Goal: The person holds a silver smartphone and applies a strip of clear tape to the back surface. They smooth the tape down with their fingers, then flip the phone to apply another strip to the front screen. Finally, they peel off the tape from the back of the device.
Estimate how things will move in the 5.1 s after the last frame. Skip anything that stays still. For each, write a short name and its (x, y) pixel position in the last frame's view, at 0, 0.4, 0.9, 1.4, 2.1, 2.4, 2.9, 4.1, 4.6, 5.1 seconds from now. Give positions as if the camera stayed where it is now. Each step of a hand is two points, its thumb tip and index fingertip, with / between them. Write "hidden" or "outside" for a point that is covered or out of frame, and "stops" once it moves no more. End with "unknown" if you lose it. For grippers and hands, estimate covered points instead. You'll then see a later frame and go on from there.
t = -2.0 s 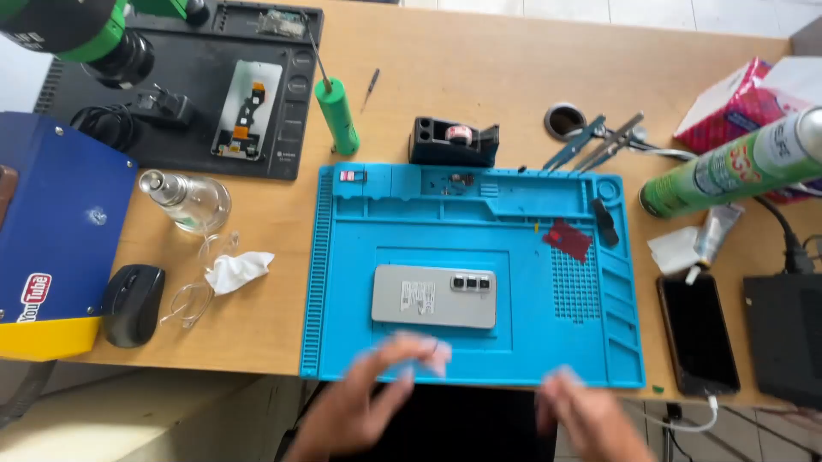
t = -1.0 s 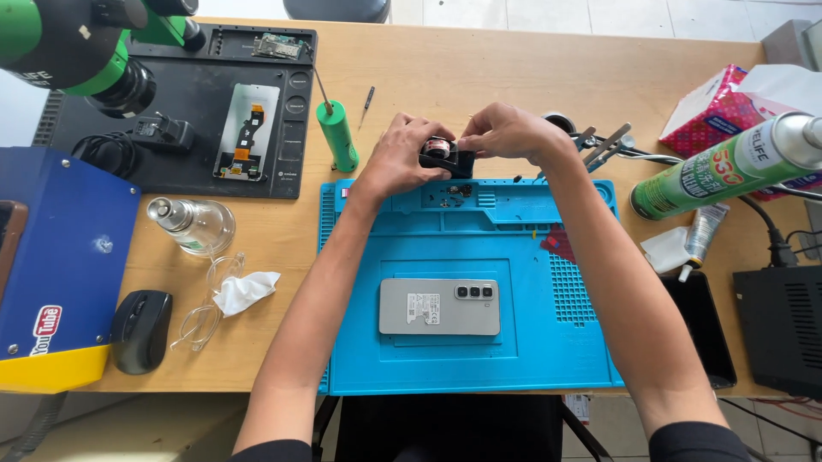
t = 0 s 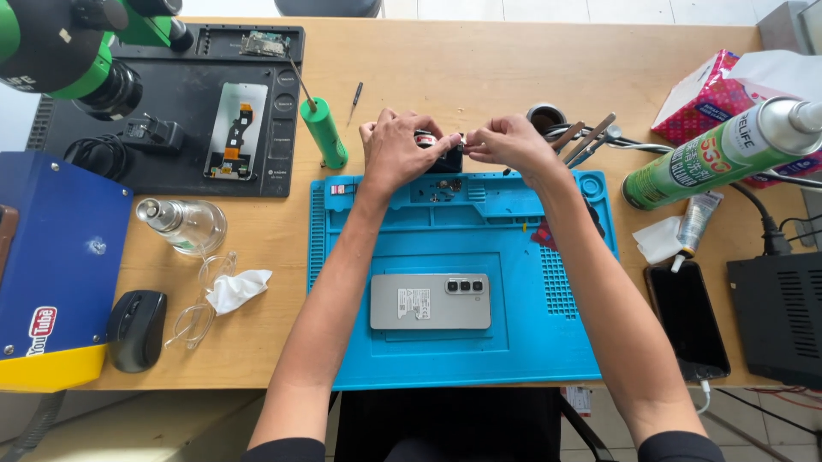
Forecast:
silver smartphone: (430, 302) (430, 302) (430, 302) (432, 303) (445, 281) (432, 216) (420, 218) (434, 238) (442, 246) (443, 248)
strip of clear tape: (464, 141) (464, 144) (467, 194) (470, 250) (504, 222) (499, 152) (476, 175) (463, 231) (461, 230) (463, 239)
left hand: (454, 140)/(442, 145) (455, 141)/(443, 146) (422, 182)/(425, 167) (433, 326)/(433, 281) (451, 279)/(430, 238) (468, 205)/(453, 190) (450, 215)/(431, 189) (453, 235)/(421, 186) (453, 231)/(463, 232) (456, 239)/(460, 239)
right hand: (471, 139)/(470, 148) (468, 143)/(469, 150) (501, 218)/(505, 195) (477, 328)/(472, 255) (476, 294)/(508, 218) (458, 227)/(500, 154) (472, 213)/(480, 169) (475, 226)/(466, 229) (471, 230)/(462, 232) (470, 239)/(461, 241)

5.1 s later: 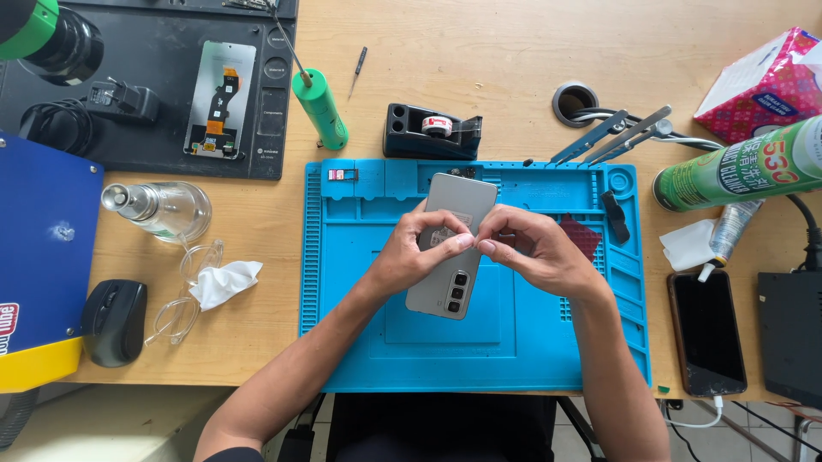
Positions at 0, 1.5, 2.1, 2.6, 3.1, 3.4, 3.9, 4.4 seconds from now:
left hand: (468, 241)/(471, 240) (464, 233)/(468, 199) (472, 242)/(470, 202) (475, 239)/(465, 207) (475, 242)/(460, 208) stops

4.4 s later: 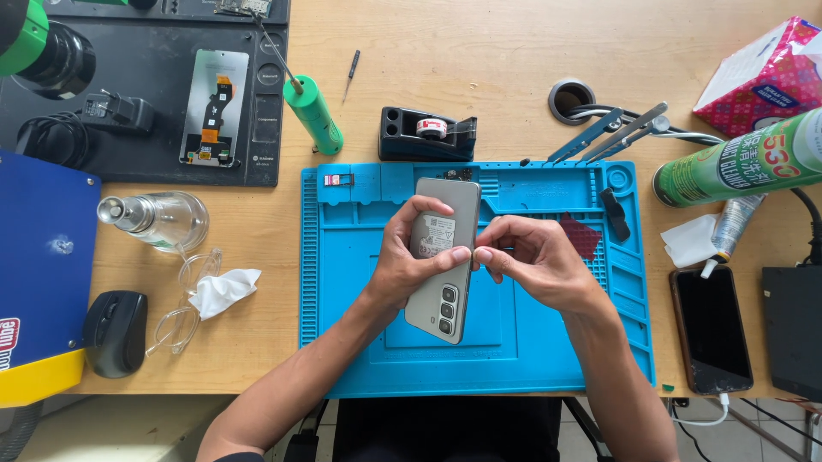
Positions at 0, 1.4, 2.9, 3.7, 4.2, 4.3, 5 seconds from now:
silver smartphone: (443, 259) (443, 265) (452, 261) (421, 230) (418, 229) (423, 231) (440, 251)
clear printed screen film: hidden hidden hidden (414, 235) (405, 236) (411, 238) (476, 237)
strip of clear tape: (471, 255) (471, 261) (461, 250) (393, 218) (392, 215) (397, 216) (415, 235)
left hand: (469, 256)/(452, 208) (465, 268)/(441, 185) (455, 235)/(476, 198) (391, 201)/(430, 170) (385, 199)/(421, 172) (391, 201)/(428, 177) (419, 206)/(455, 211)
right hand: (480, 256)/(471, 250) (480, 267)/(471, 253) (473, 258)/(468, 237) (436, 301)/(442, 277) (414, 306)/(410, 308) (416, 304)/(414, 304) (548, 200)/(541, 202)

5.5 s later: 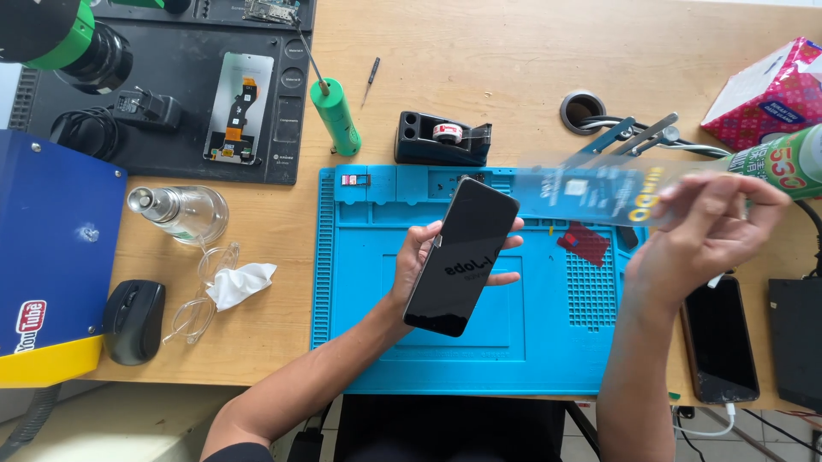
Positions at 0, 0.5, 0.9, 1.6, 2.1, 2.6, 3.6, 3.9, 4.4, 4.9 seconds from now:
silver smartphone: (461, 257) (447, 247) (471, 291) (474, 312) (472, 283) (469, 268) (473, 255) (476, 255) (476, 256) (466, 260)
clear printed screen film: (593, 193) (588, 243) (572, 294) stops
strip of clear tape: (438, 241) (448, 255) (456, 265) (469, 284) (469, 279) hidden hidden hidden hidden hidden
left hand: (439, 223)/(498, 206) (420, 209)/(482, 191) (465, 248)/(517, 230) (483, 271)/(533, 262) (468, 259)/(502, 228) (468, 256)/(474, 200) (467, 271)/(451, 185) (471, 276)/(452, 192) (475, 284)/(459, 197) (449, 289)/(427, 195)
right hand: (727, 175)/(728, 188) (609, 214)/(590, 207) (576, 203)/(551, 197) (561, 213)/(498, 244) (625, 189)/(593, 219) (484, 280)/(476, 277) (485, 267)/(480, 267) (484, 272)/(481, 272) (483, 279)/(487, 272) (516, 233)/(487, 221)

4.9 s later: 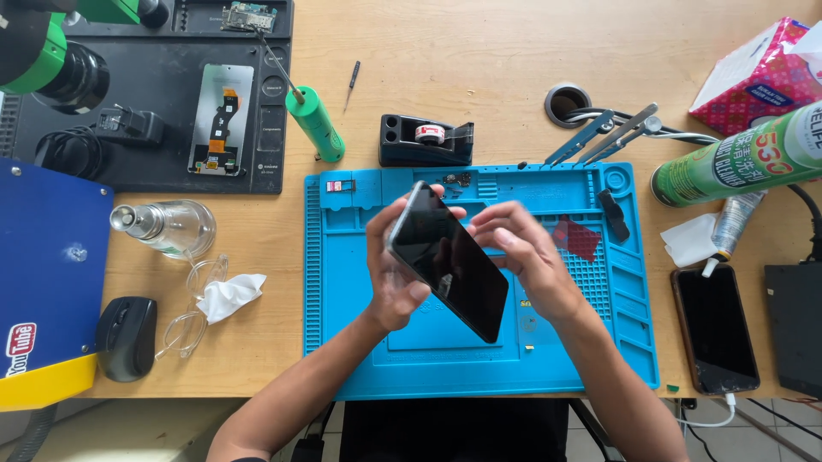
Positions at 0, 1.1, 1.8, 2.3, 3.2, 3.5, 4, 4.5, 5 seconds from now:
silver smartphone: (447, 263) (470, 215) (476, 210) (458, 258) (449, 262) (456, 226) (459, 238) (434, 198) (442, 208)
strip of clear tape: hidden (449, 225) (470, 221) hidden hidden hidden hidden (461, 219) (471, 221)
left hand: (431, 293)/(405, 199) (449, 225)/(446, 215) (460, 235)/(457, 211) (462, 258)/(402, 180) (438, 262)/(409, 163) (353, 185)/(450, 197) (423, 208)/(446, 219) (408, 222)/(425, 178) (421, 232)/(432, 196)
right hand: (498, 233)/(471, 221) (526, 225)/(491, 206) (451, 260)/(485, 179) (473, 308)/(426, 230) (453, 319)/(442, 214) (460, 269)/(475, 188) (492, 246)/(470, 205) (468, 231)/(465, 224) (470, 229)/(476, 207)

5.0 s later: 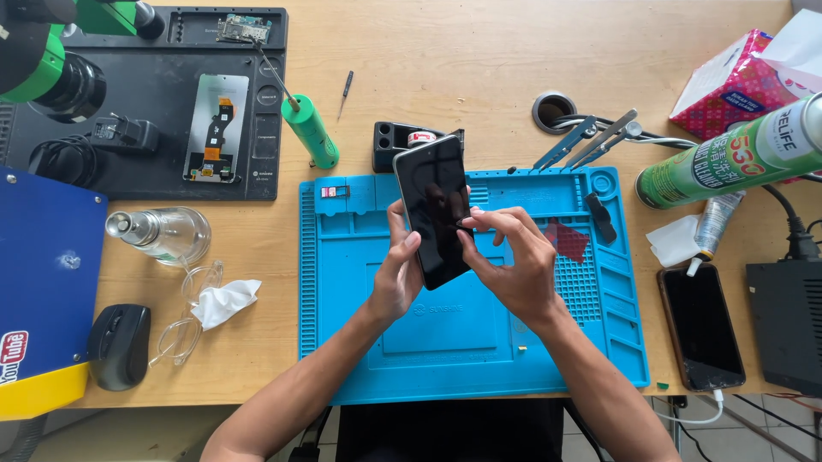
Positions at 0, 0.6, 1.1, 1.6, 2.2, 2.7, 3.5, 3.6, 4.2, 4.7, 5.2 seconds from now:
silver smartphone: (434, 212) (441, 223) (431, 216) (427, 216) (427, 225) (413, 236) (450, 249) (448, 250) (472, 256) (475, 259) (478, 264)
strip of clear tape: (462, 223) (473, 229) (480, 221) (480, 216) (536, 180) (489, 210) (544, 203) (544, 203) (544, 203) (544, 203) hidden
left hand: (414, 234)/(425, 200) (409, 223)/(427, 198) (397, 206)/(420, 182) (395, 202)/(428, 179) (428, 249)/(425, 192) (424, 276)/(413, 188) (415, 271)/(436, 195) (412, 267)/(434, 196) (464, 303)/(442, 188) (470, 305)/(449, 191) (474, 308)/(455, 195)
right hand: (461, 231)/(467, 210) (472, 232)/(488, 218) (486, 214)/(515, 201) (497, 207)/(523, 197) (535, 183)/(546, 171) (489, 215)/(481, 198) (484, 267)/(507, 174) (477, 273)/(508, 174) (463, 289)/(506, 170) (475, 277)/(509, 176) (489, 264)/(508, 177)

